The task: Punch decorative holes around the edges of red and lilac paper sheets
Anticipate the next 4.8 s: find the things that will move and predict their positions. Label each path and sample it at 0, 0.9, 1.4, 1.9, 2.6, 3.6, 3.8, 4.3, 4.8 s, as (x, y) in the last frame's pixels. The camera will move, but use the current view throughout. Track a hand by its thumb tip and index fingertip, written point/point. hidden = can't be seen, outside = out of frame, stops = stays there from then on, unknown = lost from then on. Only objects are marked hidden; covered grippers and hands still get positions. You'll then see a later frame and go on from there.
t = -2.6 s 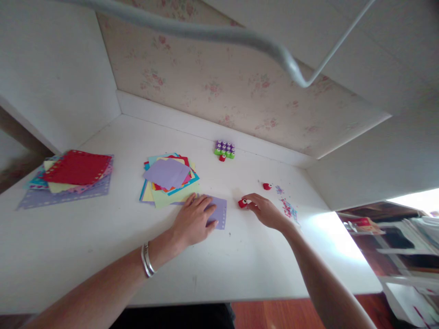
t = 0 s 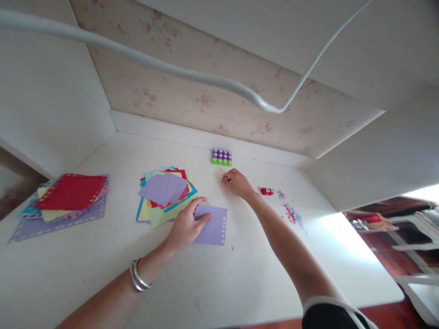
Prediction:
lilac paper sheet: (209, 225) (213, 225) (213, 224) (213, 226) (212, 228) (215, 231) stops
red craft punch: (227, 178) (233, 211) (232, 212) (230, 213) (229, 216) (226, 217) stops
left hand: (208, 214)/(206, 200) (214, 218)/(215, 209) (214, 219)/(216, 210) (213, 219)/(215, 210) (214, 221)/(217, 211) (216, 224)/(219, 215) (217, 230)/(220, 221) (218, 237)/(219, 223) (218, 238)/(219, 224)
right hand: (225, 179)/(223, 178) (234, 216)/(233, 208) (233, 217)/(232, 208) (232, 218)/(230, 211) (229, 220)/(227, 213) (230, 214)/(224, 212) (228, 215)/(223, 215) stops

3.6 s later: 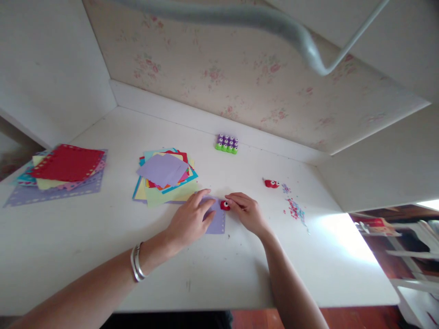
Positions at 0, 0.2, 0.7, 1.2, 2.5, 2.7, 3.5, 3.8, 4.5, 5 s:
lilac paper sheet: (212, 218) (212, 218) (211, 217) (212, 218) (211, 220) (211, 219) (210, 221) (206, 224) (202, 234) (203, 237)
left hand: (214, 211)/(218, 202) (215, 217)/(218, 207) (215, 224)/(217, 210) (215, 225)/(217, 211) (214, 225)/(223, 217) (214, 225)/(223, 217) (212, 225)/(221, 221) (210, 226)/(213, 206) (209, 214)/(215, 208) (213, 217)/(217, 215)
right hand: (230, 202)/(224, 199) (228, 203)/(222, 202) (227, 199)/(222, 201) (227, 200)/(224, 204) (229, 215)/(220, 214) (231, 214)/(222, 212) (227, 213)/(220, 214) (228, 215)/(222, 214) (217, 219)/(211, 213) (217, 219)/(212, 218)

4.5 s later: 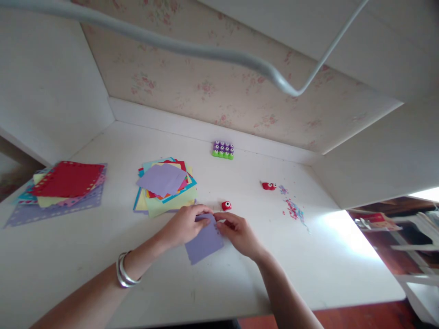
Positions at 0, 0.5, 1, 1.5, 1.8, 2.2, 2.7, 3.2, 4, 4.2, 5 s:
lilac paper sheet: (204, 240) (206, 243) (208, 247) (209, 248) (208, 245) (207, 245) (207, 247) (207, 248) (208, 242) stops
left hand: (209, 220)/(215, 214) (213, 223)/(218, 221) (216, 222)/(218, 223) (217, 223)/(217, 220) (216, 221)/(218, 221) (215, 224)/(219, 223) (215, 221)/(217, 220) (217, 218)/(217, 219) (213, 217)/(218, 211) (213, 223)/(219, 213) (212, 218)/(216, 218)
right hand: (218, 224)/(211, 219) (217, 224)/(213, 224) (221, 222)/(214, 221) (222, 224)/(214, 221) (223, 221)/(215, 222) (219, 228)/(217, 224) (220, 226)/(215, 223) (219, 222)/(214, 223) (264, 212)/(260, 210) (290, 204)/(290, 202) (225, 208)/(222, 202)

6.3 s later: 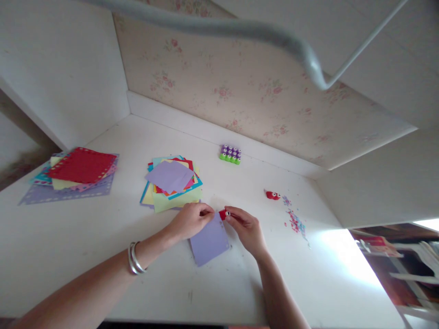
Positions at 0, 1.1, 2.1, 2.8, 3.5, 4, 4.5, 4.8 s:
lilac paper sheet: (209, 240) (206, 241) (210, 242) (217, 232) (217, 233) (217, 232) (217, 228) (217, 228)
red craft punch: (224, 215) (222, 216) (217, 219) (225, 222) (222, 223) (226, 226) (243, 234) (259, 230)
left hand: (213, 214)/(217, 217) (213, 213)/(215, 218) (215, 221)/(213, 221) (217, 233)/(223, 219) (217, 232)/(223, 219) stops
right hand: (227, 217)/(225, 210) (225, 219)/(223, 213) (225, 220)/(219, 215) (232, 218)/(227, 217) (227, 219)/(226, 218) (227, 219)/(226, 221) (243, 227)/(237, 223) (250, 229)/(244, 224)

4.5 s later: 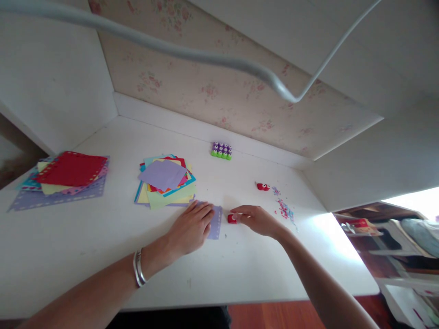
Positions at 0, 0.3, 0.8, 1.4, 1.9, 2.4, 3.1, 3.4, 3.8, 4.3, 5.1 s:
lilac paper sheet: (212, 222) (212, 222) (212, 222) (212, 222) (212, 222) (212, 222) (210, 220) (207, 223) (208, 224) (212, 221) (206, 231)
red craft punch: (232, 218) (244, 215) (287, 195) (279, 183) (277, 190) stops
green craft punch: (228, 156) (228, 156) (228, 156) (228, 156) (228, 156) (228, 156) (229, 157) (229, 167) (238, 210) (229, 218) (229, 214)
left hand: (211, 224)/(218, 214) (210, 220)/(216, 213) (213, 221)/(215, 207) (211, 220)/(214, 206) (211, 220)/(214, 207) (211, 219)/(214, 207) (208, 219)/(213, 203) (207, 220)/(211, 209) (211, 206)/(212, 203) (213, 205)/(212, 202) (216, 209)/(210, 219)
right hand: (236, 217)/(230, 214) (242, 218)/(236, 214) (286, 198)/(279, 193) (279, 188)/(270, 181) (273, 181)/(266, 176) (263, 186)/(260, 191) (231, 159)/(229, 152) (232, 168)/(229, 164) (242, 201)/(238, 203) (225, 203)/(219, 210) (219, 208)/(215, 215)

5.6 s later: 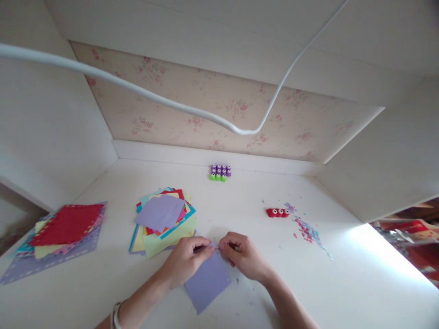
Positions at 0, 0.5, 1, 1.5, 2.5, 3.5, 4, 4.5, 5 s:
lilac paper sheet: (207, 280) (214, 279) (210, 284) (211, 280) (212, 256) (212, 262) (212, 263) (208, 269) (205, 286)
green craft punch: (236, 248) (249, 240) (252, 235) (255, 230) (235, 230) (227, 233) (227, 235) (231, 238) (226, 252)
left hand: (215, 246)/(207, 262) (213, 248)/(218, 249) (219, 252)/(222, 253) (207, 259)/(219, 246) (209, 246)/(214, 237) (211, 247)/(214, 241) (211, 250)/(215, 243) (208, 251)/(214, 237) (214, 259)/(218, 255)
right hand: (221, 244)/(221, 255) (236, 233)/(235, 241) (300, 218)/(301, 220) (255, 240)/(258, 226) (239, 234)/(233, 226) (230, 238)/(229, 228) (229, 241)/(227, 230) (233, 243)/(230, 233) (232, 256)/(225, 250)

